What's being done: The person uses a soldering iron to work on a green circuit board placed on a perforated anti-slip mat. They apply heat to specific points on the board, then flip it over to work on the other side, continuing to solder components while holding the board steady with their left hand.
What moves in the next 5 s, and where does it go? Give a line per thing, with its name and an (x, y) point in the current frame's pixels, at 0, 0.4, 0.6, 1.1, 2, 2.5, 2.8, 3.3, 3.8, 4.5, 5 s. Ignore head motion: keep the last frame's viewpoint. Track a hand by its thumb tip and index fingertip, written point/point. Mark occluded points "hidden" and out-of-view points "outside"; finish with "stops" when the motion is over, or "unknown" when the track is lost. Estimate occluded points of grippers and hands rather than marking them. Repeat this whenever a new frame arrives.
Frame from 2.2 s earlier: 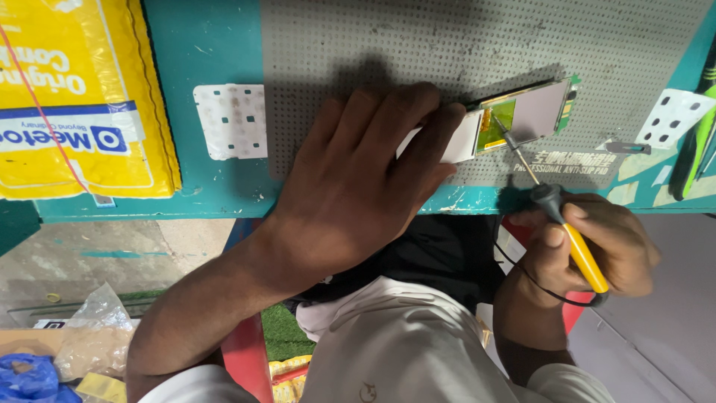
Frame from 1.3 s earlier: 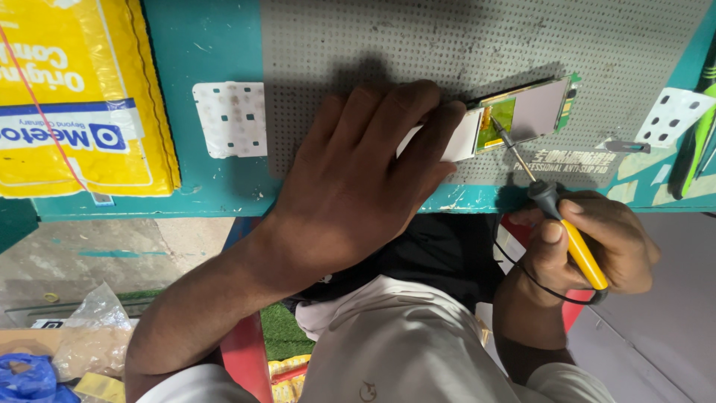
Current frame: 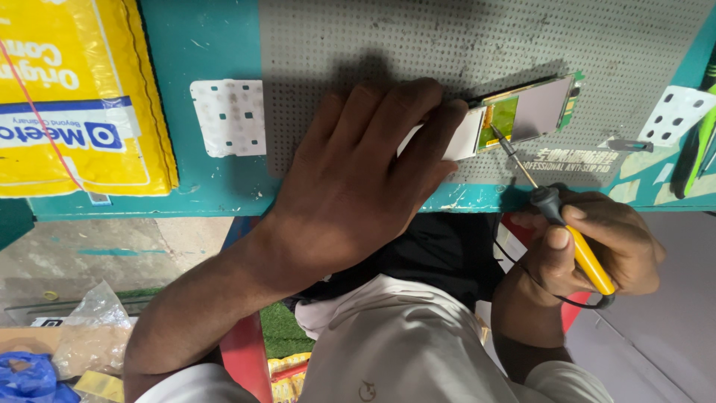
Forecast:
right hand: (555, 225)/(577, 215) (558, 227)/(579, 215) (554, 230)/(579, 216) (557, 222)/(580, 207) (559, 216)/(581, 195) (565, 222)/(583, 204) (563, 225)/(583, 208) (559, 221)/(580, 203) stops

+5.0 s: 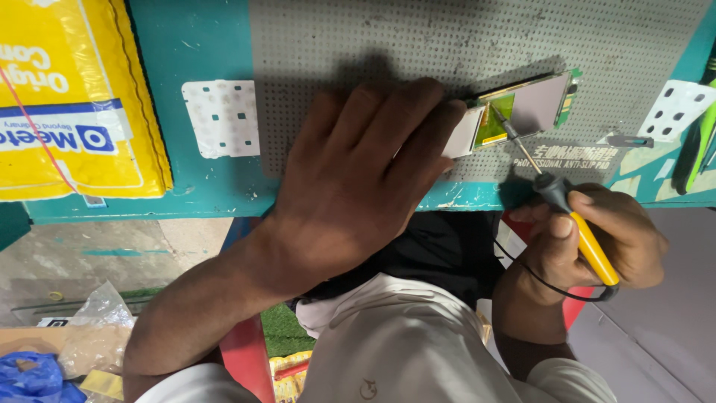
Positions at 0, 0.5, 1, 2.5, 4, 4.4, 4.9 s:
yellow-handled soldering iron: (563, 207) (598, 212) (585, 207) (564, 212) (562, 206) stops
green circuit board with attached white display: (516, 112) (513, 119) (528, 153) (538, 137) (542, 145) stops
left hand: (448, 164)/(452, 107) (436, 154)/(457, 92) (463, 184)/(482, 140) (474, 181)/(485, 131) (487, 158)/(492, 126) stops
right hand: (565, 216)/(583, 195) (611, 230)/(610, 209) (596, 216)/(593, 198) (544, 191)/(580, 186) (542, 181)/(575, 179) stops

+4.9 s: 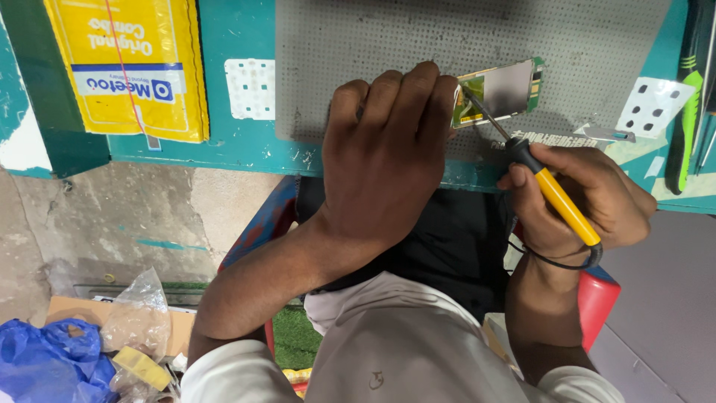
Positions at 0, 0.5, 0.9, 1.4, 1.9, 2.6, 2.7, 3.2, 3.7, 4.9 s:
left hand: (454, 112)/(444, 79) (452, 108)/(443, 80) (452, 108)/(441, 80) (445, 113)/(441, 80) (444, 109)/(441, 79) (441, 109)/(441, 79) (440, 110)/(440, 80) (439, 107)/(442, 77) (434, 106)/(437, 79) (465, 114)/(449, 80)
right hand: (516, 150)/(543, 143) (516, 150)/(541, 145) (514, 152)/(543, 145) (514, 154)/(542, 150) (514, 150)/(543, 146) (514, 156)/(542, 153) (515, 159)/(543, 154) (515, 160)/(545, 157) (513, 155)/(542, 156) (507, 163)/(539, 153)

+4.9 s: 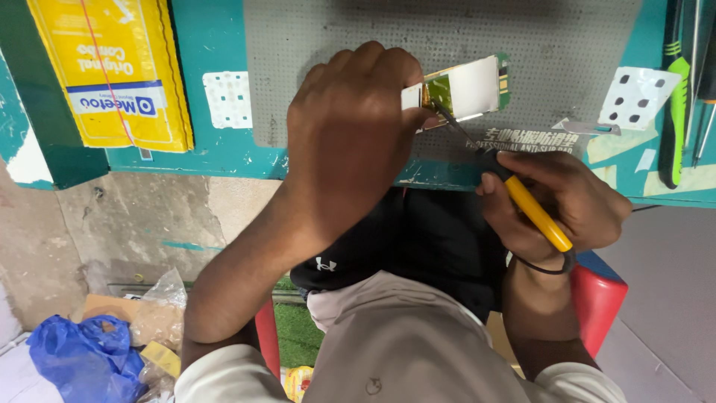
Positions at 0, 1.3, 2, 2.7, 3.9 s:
right hand: (487, 163)/(517, 153) (480, 150)/(507, 141) (483, 149)/(509, 140) (482, 155)/(510, 145) (475, 157)/(508, 145)

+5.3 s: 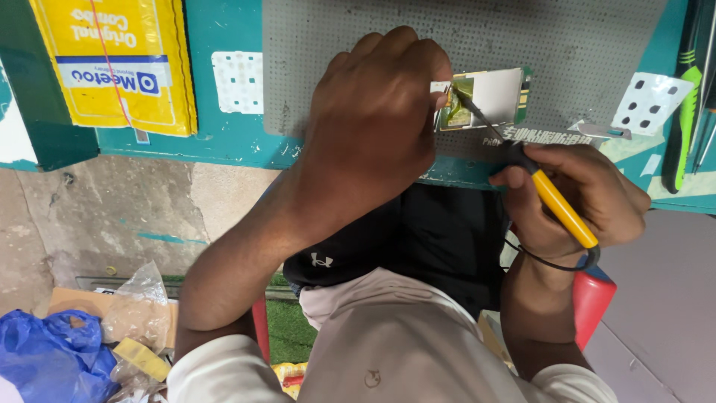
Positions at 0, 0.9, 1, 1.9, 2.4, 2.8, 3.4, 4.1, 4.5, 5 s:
yellow-handled soldering iron: (531, 169) (569, 177) (563, 180) (523, 177) stops
green circuit board with attached white display: (479, 100) (477, 116) (475, 117) (477, 115) (476, 116) stops
left hand: (430, 94)/(437, 82) (442, 110)/(441, 93) (436, 112)/(442, 95) (445, 110)/(446, 95) (444, 111)/(447, 97) (447, 112)/(448, 97) (445, 110)/(447, 98) (446, 108)/(448, 98) stops
right hand: (511, 155)/(542, 149) (560, 176)/(579, 159) (552, 177)/(569, 159) (501, 161)/(532, 152) stops

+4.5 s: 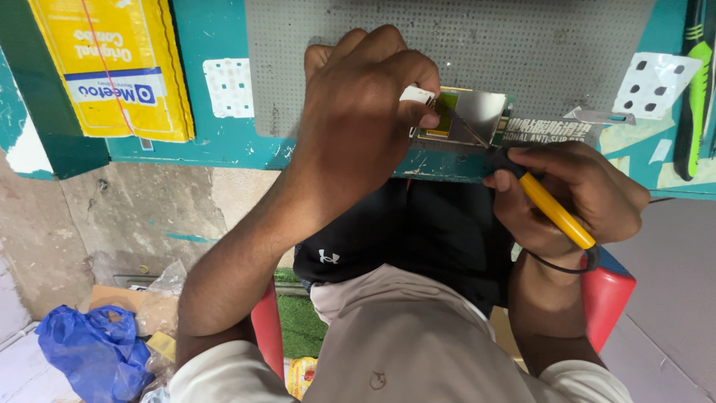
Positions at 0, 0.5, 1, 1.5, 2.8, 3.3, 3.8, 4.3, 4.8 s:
yellow-handled soldering iron: (520, 175) (520, 175) (518, 177) (518, 179) (562, 180) (526, 189) (524, 185) (524, 178) (523, 179)
green circuit board with attached white display: (462, 115) (462, 116) (463, 118) (464, 118) (469, 113) (469, 115) (467, 110) (457, 108) (448, 109)
left hand: (433, 106)/(432, 98) (434, 109)/(433, 100) (434, 110)/(433, 99) (435, 110)/(434, 99) (414, 117)/(437, 86) (416, 119)/(435, 89) (412, 111)/(427, 87) (410, 109)/(420, 85) (405, 112)/(410, 90)
right hand: (494, 158)/(530, 145) (496, 158)/(526, 146) (499, 162)/(525, 149) (497, 166)/(524, 150) (547, 173)/(570, 155) (507, 174)/(536, 161) (501, 173)/(532, 161) (500, 165)/(534, 156) (498, 167)/(533, 156)

